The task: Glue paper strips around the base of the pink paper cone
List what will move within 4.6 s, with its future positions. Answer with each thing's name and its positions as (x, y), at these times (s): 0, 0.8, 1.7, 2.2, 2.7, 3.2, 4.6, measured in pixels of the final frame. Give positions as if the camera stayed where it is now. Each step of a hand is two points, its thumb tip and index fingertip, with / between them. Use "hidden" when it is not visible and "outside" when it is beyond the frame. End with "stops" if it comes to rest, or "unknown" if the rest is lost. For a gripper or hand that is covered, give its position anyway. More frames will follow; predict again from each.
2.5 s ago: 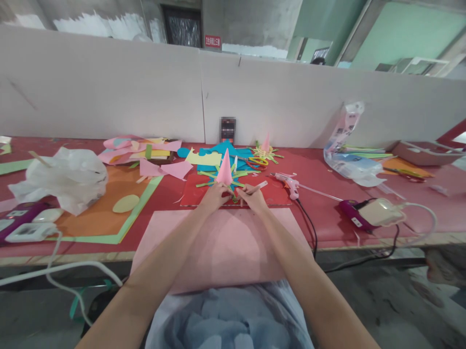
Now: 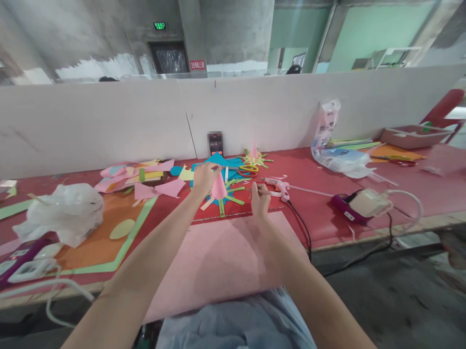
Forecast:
slim pale pink marker pen: (270, 193) (271, 193) (236, 202) (242, 194) (241, 191) stops
left hand: (221, 166)/(220, 169) (216, 171)/(216, 168) (209, 198)/(210, 200) (206, 202)/(213, 199) stops
right hand: (255, 182)/(254, 190) (255, 183)/(254, 190) (223, 198)/(225, 202) (226, 193)/(230, 201) (225, 193)/(230, 197) (226, 194)/(231, 198) (227, 189)/(232, 196)

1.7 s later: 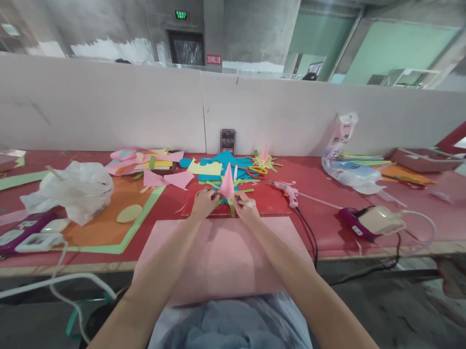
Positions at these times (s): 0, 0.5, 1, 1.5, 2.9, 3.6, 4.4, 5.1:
slim pale pink marker pen: (245, 202) (253, 195) stops
right hand: (233, 196)/(234, 200) (237, 191)/(239, 200) (235, 191)/(239, 196) (235, 193)/(240, 197) (238, 187)/(242, 196) (235, 191)/(241, 197) stops

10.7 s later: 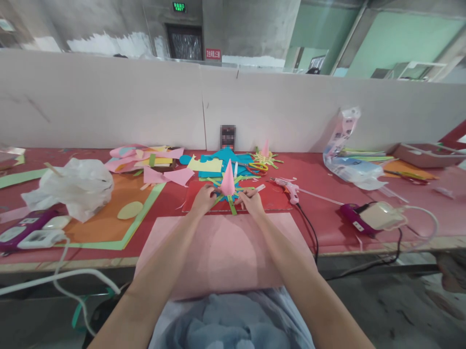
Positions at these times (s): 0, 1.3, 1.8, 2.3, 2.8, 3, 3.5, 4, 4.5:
left hand: (214, 194)/(220, 192) (227, 197)/(228, 193) (220, 197)/(226, 192) (220, 196)/(226, 193) (220, 196)/(226, 193) (220, 196)/(226, 193) (220, 197)/(226, 192) (212, 187)/(219, 183) (194, 183)/(195, 177)

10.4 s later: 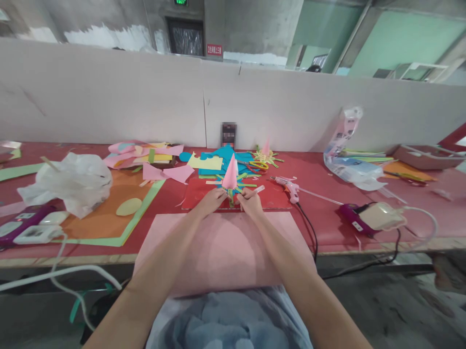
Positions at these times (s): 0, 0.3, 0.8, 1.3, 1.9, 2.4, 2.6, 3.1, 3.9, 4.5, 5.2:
slim pale pink marker pen: (255, 192) (254, 192) (255, 192) (255, 192) (255, 191) (254, 192) (255, 191) (255, 191) (254, 192) (254, 192) (265, 190)
right hand: (238, 195)/(243, 200) (236, 192)/(241, 200) (236, 194)/(241, 201) (237, 193)/(241, 200) (238, 193)/(243, 200) (237, 194)/(242, 200) (239, 195)/(243, 200) (239, 196)/(243, 200) (235, 192)/(241, 200) (233, 193)/(239, 201) (259, 182)/(256, 184)

